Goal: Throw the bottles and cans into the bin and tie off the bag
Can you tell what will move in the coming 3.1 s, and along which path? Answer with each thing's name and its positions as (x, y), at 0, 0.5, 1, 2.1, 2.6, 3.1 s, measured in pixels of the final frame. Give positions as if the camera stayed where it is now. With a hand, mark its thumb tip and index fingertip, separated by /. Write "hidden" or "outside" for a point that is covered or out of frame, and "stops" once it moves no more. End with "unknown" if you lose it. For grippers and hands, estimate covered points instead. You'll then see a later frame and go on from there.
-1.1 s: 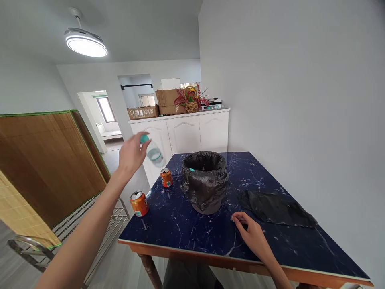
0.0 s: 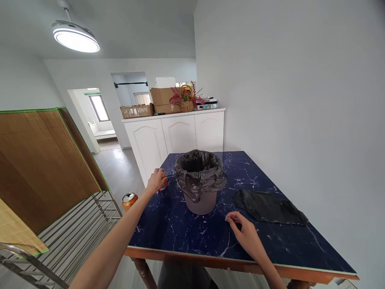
orange soda can: (163, 181) (174, 142) (196, 169) hidden hidden hidden
black plastic trash bag: (200, 173) (200, 173) (200, 173) (200, 173) (190, 176) (175, 192)
left hand: (168, 177)/(165, 171) (168, 144)/(165, 135) (153, 175)/(146, 171) (172, 164)/(169, 171) (180, 159)/(182, 165) (171, 169)/(171, 173)
right hand: (228, 218)/(226, 220) (227, 219)/(225, 220) (227, 218)/(225, 220) (229, 199)/(224, 200) (216, 161)/(217, 164) (214, 163)/(218, 163)

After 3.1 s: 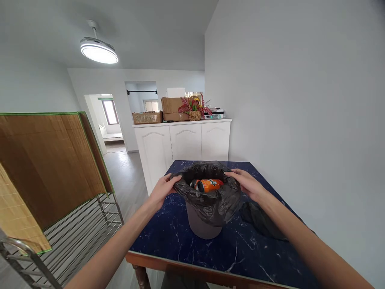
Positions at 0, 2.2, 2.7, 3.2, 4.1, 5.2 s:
black plastic trash bag: (208, 197) (201, 158) (199, 159) (198, 160) (198, 156) (156, 220)
mauve plastic waste bin: (206, 220) (203, 190) (202, 191) (202, 193) (203, 192) (196, 187)
left hand: (184, 175)/(182, 179) (172, 135)/(172, 137) unknown

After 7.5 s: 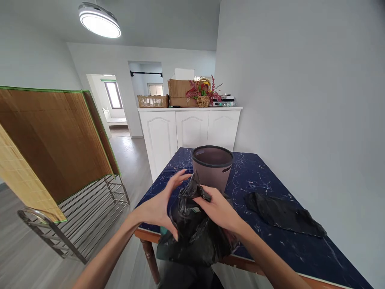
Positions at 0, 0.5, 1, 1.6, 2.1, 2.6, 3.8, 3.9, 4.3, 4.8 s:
black plastic trash bag: (194, 229) (199, 230) (200, 233) (194, 235) (196, 233) (192, 234) (193, 243) (192, 241) (190, 230) (185, 244)
left hand: (185, 244)/(190, 171) (188, 198)/(191, 201) (181, 187)/(176, 199) (193, 198)/(190, 206) (184, 221)/(208, 210) (192, 224)/(187, 190) (198, 201)/(194, 213) (195, 199)/(191, 212) (178, 198)/(175, 208) (175, 203)/(177, 209)
right hand: (188, 195)/(185, 199) (218, 185)/(211, 187) (229, 182)/(224, 193) (199, 196)/(198, 207) (173, 231)/(173, 205) (191, 190)/(184, 212) (208, 209)/(199, 212) (208, 212)/(196, 211) (218, 232)/(213, 220) (203, 229)/(195, 221)

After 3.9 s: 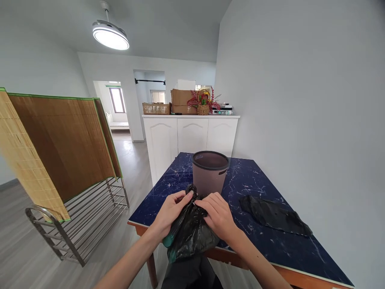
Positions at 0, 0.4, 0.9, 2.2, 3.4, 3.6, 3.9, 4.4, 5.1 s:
black plastic trash bag: (191, 228) (190, 222) (185, 234) (276, 193) (255, 186) (259, 183) stops
black plastic trash bag: (276, 216) (276, 216) (276, 216) (276, 216) (276, 216) (276, 216) (266, 219) (240, 224) (205, 239)
left hand: (194, 194)/(191, 205) (180, 194)/(177, 203) (177, 199)/(179, 205) (173, 205)/(171, 208) (172, 206)/(171, 208) (172, 205)/(171, 208) (172, 205)/(171, 208) (173, 206)/(172, 211) (180, 228)/(188, 221)
right hand: (205, 205)/(195, 204) (214, 224)/(210, 214) (201, 223)/(194, 215) (284, 178)/(281, 175) (257, 181)/(262, 173) (257, 200)/(266, 190) (256, 225)/(258, 218) (251, 225)/(248, 222) (226, 222)/(215, 209)

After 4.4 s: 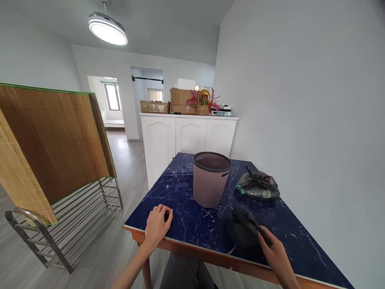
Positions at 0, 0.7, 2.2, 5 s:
black plastic trash bag: (243, 228) (213, 241) outside (208, 157)
left hand: (172, 209)/(171, 214) (188, 237)/(194, 228) unknown
right hand: (255, 229)/(250, 225) (236, 229)/(222, 213) outside (229, 185)/(225, 169)

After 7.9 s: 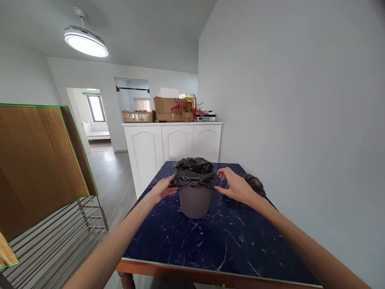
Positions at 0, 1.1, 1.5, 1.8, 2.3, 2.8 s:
black plastic trash bag: hidden (193, 179) (192, 185) (190, 188) (191, 187) (258, 207)
mauve plastic waste bin: (195, 198) (195, 198) (195, 198) (195, 198) (192, 209) (255, 236)
right hand: (216, 186)/(216, 177) (209, 166)/(208, 163) (212, 167)/(204, 166) (200, 179)/(196, 180) (201, 191)/(200, 192) (280, 227)/(273, 217)

